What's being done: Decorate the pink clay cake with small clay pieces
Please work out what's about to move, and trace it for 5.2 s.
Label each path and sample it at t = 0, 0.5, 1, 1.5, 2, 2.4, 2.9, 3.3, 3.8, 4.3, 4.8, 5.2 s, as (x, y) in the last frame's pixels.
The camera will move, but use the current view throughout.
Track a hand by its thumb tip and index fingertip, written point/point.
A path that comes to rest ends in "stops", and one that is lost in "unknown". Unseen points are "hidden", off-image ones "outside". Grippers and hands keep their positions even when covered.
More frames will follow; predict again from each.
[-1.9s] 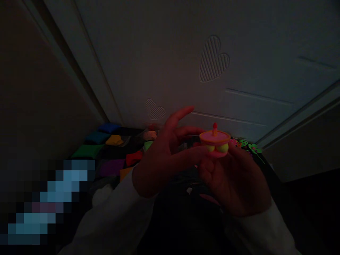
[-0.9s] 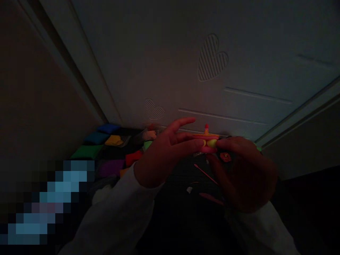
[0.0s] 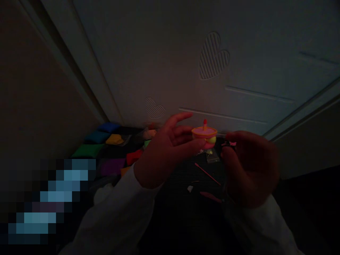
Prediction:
pink clay cake with candle: (205, 137) (207, 137) (207, 136) (206, 135) (206, 135) (205, 135) (205, 134) (204, 134) (205, 138) (211, 145) stops
left hand: (208, 141)/(195, 115) (212, 149)/(196, 115) (212, 148)/(197, 114) (210, 146)/(196, 115) (210, 145)/(196, 116) (210, 144)/(196, 116) (209, 144)/(198, 117) (209, 142)/(197, 117) (208, 142)/(197, 119) (212, 150)/(204, 122) (210, 152)/(203, 121) (205, 159)/(212, 138)
right hand: (221, 153)/(235, 135) (215, 147)/(216, 143) (213, 144)/(214, 139) (213, 145)/(214, 140) (212, 143)/(212, 139) (211, 143)/(212, 139) (210, 142)/(211, 138) (209, 142)/(210, 138) (210, 154)/(215, 131) (211, 155)/(213, 141) stops

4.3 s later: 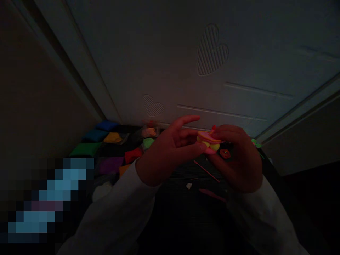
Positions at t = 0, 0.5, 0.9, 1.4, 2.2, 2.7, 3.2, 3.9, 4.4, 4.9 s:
pink clay cake with candle: (209, 142) (209, 142) (208, 143) (211, 140) (187, 148) (179, 145) (200, 144) (202, 144) (201, 147) (197, 150)
left hand: (209, 146)/(202, 119) (207, 149)/(201, 118) (203, 156)/(210, 134) (183, 119)/(195, 116) (170, 131)/(193, 128) (156, 126)/(178, 119) (178, 119)/(185, 117) (202, 139)/(198, 120) (203, 141)/(201, 123) (201, 145)/(203, 126)
right hand: (209, 152)/(211, 137) (210, 153)/(211, 138) (208, 153)/(211, 138) (208, 152)/(215, 136) (191, 159)/(189, 144) (194, 164)/(196, 132) (195, 157)/(196, 136) (201, 154)/(201, 133) (198, 156)/(199, 137) (198, 158)/(196, 138)

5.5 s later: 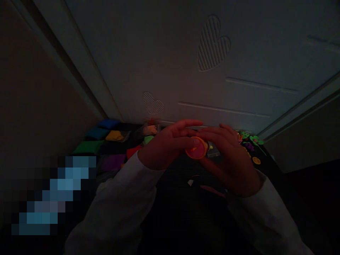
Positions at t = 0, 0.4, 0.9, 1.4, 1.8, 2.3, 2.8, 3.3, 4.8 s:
pink clay cake with candle: (196, 147) (198, 145) (203, 137) (203, 139) (203, 139) (203, 139) (200, 139) (201, 142) (212, 130)
left hand: (202, 143)/(203, 124) (202, 139)/(201, 122) (205, 142)/(201, 120) (206, 147)/(202, 120) (210, 146)/(204, 120) (210, 147)/(203, 121) (207, 145)/(202, 121) (205, 146)/(203, 123) (203, 133)/(193, 107)
right hand: (199, 155)/(196, 137) (200, 155)/(199, 135) (199, 149)/(204, 130) (199, 150)/(199, 132) (198, 149)/(202, 131) (198, 151)/(200, 131) (197, 152)/(199, 133) (200, 158)/(197, 135) (216, 135)/(208, 124)

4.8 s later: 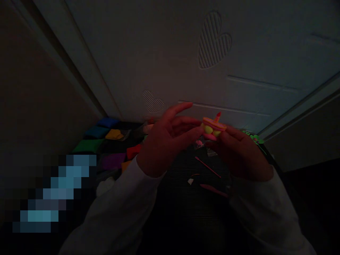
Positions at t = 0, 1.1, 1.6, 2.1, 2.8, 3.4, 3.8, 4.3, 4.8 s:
pink clay cake with candle: (214, 129) (210, 134) (209, 135) (207, 138) (206, 142) (207, 142) (208, 143) (205, 143) (204, 144)
left hand: (204, 132)/(194, 105) (208, 143)/(209, 129) (207, 143)/(207, 128) (201, 144)/(205, 132) (201, 147)/(206, 133) (201, 148)/(205, 134) (200, 150)/(204, 134) (200, 148)/(207, 135) (201, 150)/(207, 136)
right hand: (217, 134)/(209, 122) (216, 135)/(207, 131) (215, 136)/(205, 131) (212, 155)/(214, 125) (211, 151)/(209, 134) (212, 152)/(212, 135) (213, 151)/(214, 136) (212, 151)/(212, 138) (211, 152)/(211, 140)

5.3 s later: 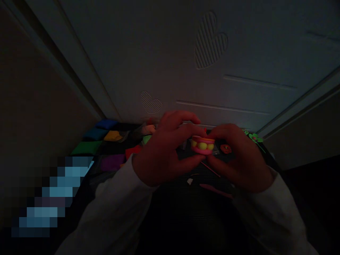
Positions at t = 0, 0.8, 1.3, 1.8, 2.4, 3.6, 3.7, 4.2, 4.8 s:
pink clay cake with candle: (202, 145) (205, 145) (205, 145) (206, 145) (205, 142) (207, 141) (207, 142) (206, 144) (203, 138)
left hand: (200, 151)/(205, 137) (205, 155)/(206, 137) (205, 156)/(205, 136) (200, 151)/(205, 136) (199, 148)/(204, 134) (205, 151)/(206, 132) (204, 150)/(206, 133) (198, 150)/(206, 134) (201, 128)/(199, 118)
right hand: (209, 153)/(207, 141) (210, 156)/(212, 140) (209, 156)/(211, 141) (211, 154)/(211, 139) (210, 153)/(209, 137) (213, 150)/(210, 135) (214, 151)/(212, 136) (215, 152)/(212, 137) (214, 147)/(208, 136)

